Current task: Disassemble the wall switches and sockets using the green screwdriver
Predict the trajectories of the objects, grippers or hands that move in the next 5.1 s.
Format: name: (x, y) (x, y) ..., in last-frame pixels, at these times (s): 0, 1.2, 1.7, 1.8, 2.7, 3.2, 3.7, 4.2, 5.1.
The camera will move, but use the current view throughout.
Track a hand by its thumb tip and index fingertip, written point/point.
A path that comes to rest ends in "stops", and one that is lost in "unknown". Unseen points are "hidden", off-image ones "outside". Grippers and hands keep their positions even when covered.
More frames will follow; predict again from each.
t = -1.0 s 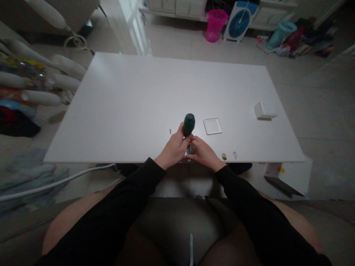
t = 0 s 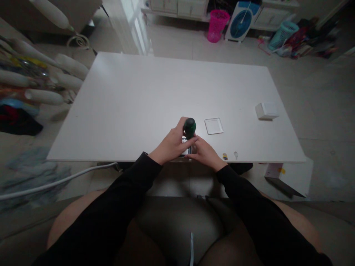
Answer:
left hand: (196, 138)/(195, 127) (196, 138)/(196, 126) (198, 141)/(196, 123) (198, 141)/(195, 122) (192, 137)/(191, 119) (194, 138)/(192, 120) (197, 139)/(194, 119) (195, 139)/(194, 121) (196, 139)/(195, 124)

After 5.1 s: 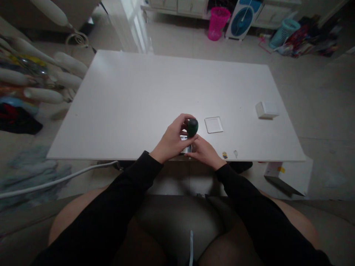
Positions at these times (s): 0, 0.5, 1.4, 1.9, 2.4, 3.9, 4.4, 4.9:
green screwdriver: (192, 130) (187, 130) (189, 130) (191, 130) (191, 129) (189, 129) (167, 110) (156, 107)
left hand: (196, 137)/(195, 122) (194, 137)/(195, 121) (196, 135)/(197, 124) (194, 136)/(199, 126) (196, 136)/(196, 124) (195, 135)/(194, 128) (177, 111)/(170, 101) (165, 110)/(158, 104)
right hand: (185, 154)/(184, 139) (185, 155)/(184, 139) (185, 154)/(184, 138) (185, 154)/(184, 139) (185, 154)/(184, 140) (185, 155)/(183, 139) (187, 157)/(184, 136) (197, 154)/(192, 135)

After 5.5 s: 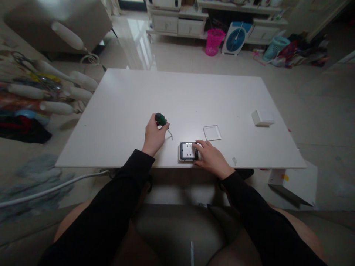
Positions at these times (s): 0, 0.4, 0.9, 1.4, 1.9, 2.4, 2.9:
green screwdriver: (163, 123) (163, 121) (167, 120) (173, 122) stops
small metal screw: (172, 138) (173, 139) (181, 139) (193, 143) (196, 144) stops
left hand: (168, 124)/(164, 119) (168, 122)/(164, 117) (175, 120)/(169, 113) (181, 122)/(175, 114) (178, 119)/(172, 112) (178, 119)/(171, 112) (183, 126)/(173, 110)
right hand: (198, 161)/(192, 148) (194, 160)/(192, 146) (192, 153)/(192, 145) (191, 149)/(191, 144) (194, 146)/(196, 147) stops

